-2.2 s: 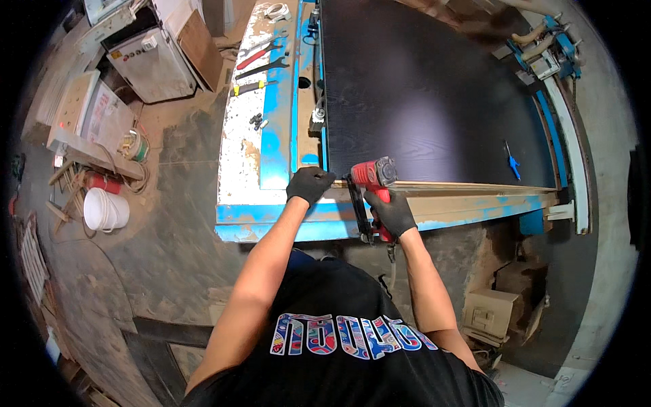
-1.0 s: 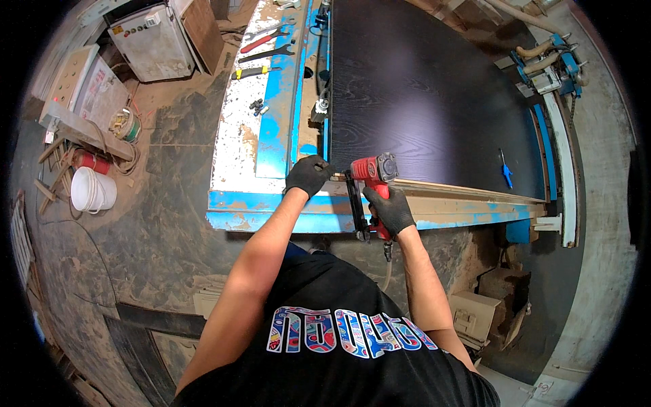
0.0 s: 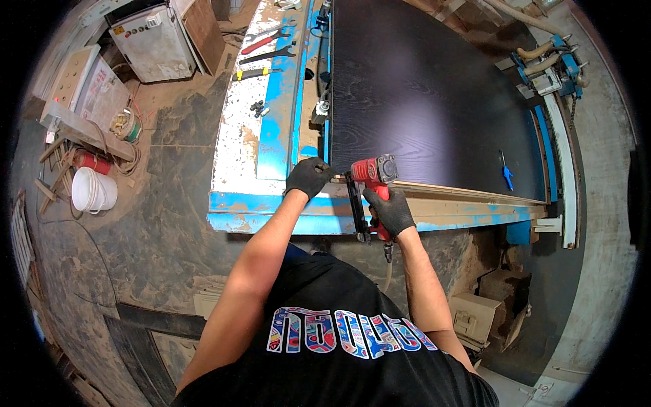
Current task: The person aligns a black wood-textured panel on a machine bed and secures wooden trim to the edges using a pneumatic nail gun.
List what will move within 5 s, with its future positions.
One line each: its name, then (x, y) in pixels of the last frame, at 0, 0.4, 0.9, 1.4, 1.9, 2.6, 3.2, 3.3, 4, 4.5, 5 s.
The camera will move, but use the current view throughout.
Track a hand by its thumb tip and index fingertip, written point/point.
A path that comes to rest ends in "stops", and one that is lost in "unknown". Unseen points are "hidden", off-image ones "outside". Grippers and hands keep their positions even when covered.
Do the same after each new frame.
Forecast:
red pneumatic nail gun: (371, 186) (384, 189) (397, 207) (399, 214) (399, 223) (409, 229) (409, 240) (412, 243) (449, 285) (485, 291) (523, 313)
air hose with metal coupler: (389, 272) (395, 276) (400, 289) (400, 290) (398, 296) (401, 301) (408, 313) (409, 315) (416, 325) (459, 305) (506, 290)
left hand: (333, 171)/(325, 172) (334, 171)/(324, 171) (327, 161)/(324, 170) (327, 162)/(317, 169) (345, 173)/(343, 161) (362, 175)/(367, 167) (357, 174)/(364, 167) (360, 176)/(368, 167) (424, 169)/(420, 160) (463, 188)/(462, 181) (473, 274)/(475, 276)
right hand: (368, 192)/(371, 199) (378, 195)/(383, 207) (392, 213)/(392, 223) (395, 220)/(393, 227) (395, 229)/(393, 234) (406, 234)/(401, 235) (408, 240)/(397, 246) (411, 243)/(401, 248) (451, 282)/(443, 282) (481, 292)/(479, 292) (521, 314)/(519, 313)

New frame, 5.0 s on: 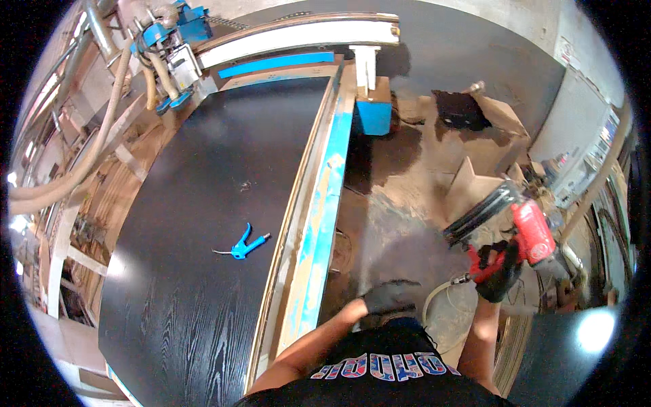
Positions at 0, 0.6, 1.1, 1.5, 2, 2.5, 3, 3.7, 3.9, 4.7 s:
red pneumatic nail gun: (509, 236) (509, 145) (517, 159) (539, 186) (558, 246) (577, 278) (569, 332) (584, 322) (584, 327) (586, 342)
air hose with metal coupler: (444, 287) (463, 193) (472, 190) (499, 193) (526, 223) (554, 246) (562, 286) (562, 296) (564, 299) (567, 314)
left hand: (406, 296)/(412, 283) (453, 224)/(454, 213) (475, 196)/(476, 191) (499, 198)/(502, 197) (527, 229)/(531, 229) (554, 256)/(556, 255) (561, 293)/(565, 294) (562, 300)/(562, 302) (564, 303)/(565, 309) (566, 319)/(568, 323)
right hand: (509, 245)/(506, 247) (506, 154)/(503, 152) (509, 163)/(513, 162) (541, 186)/(539, 188) (558, 251)/(557, 249) (577, 283)/(576, 280) (568, 337)/(566, 337) (584, 326)/(581, 329) (585, 331)/(581, 333) (587, 344)/(582, 344)

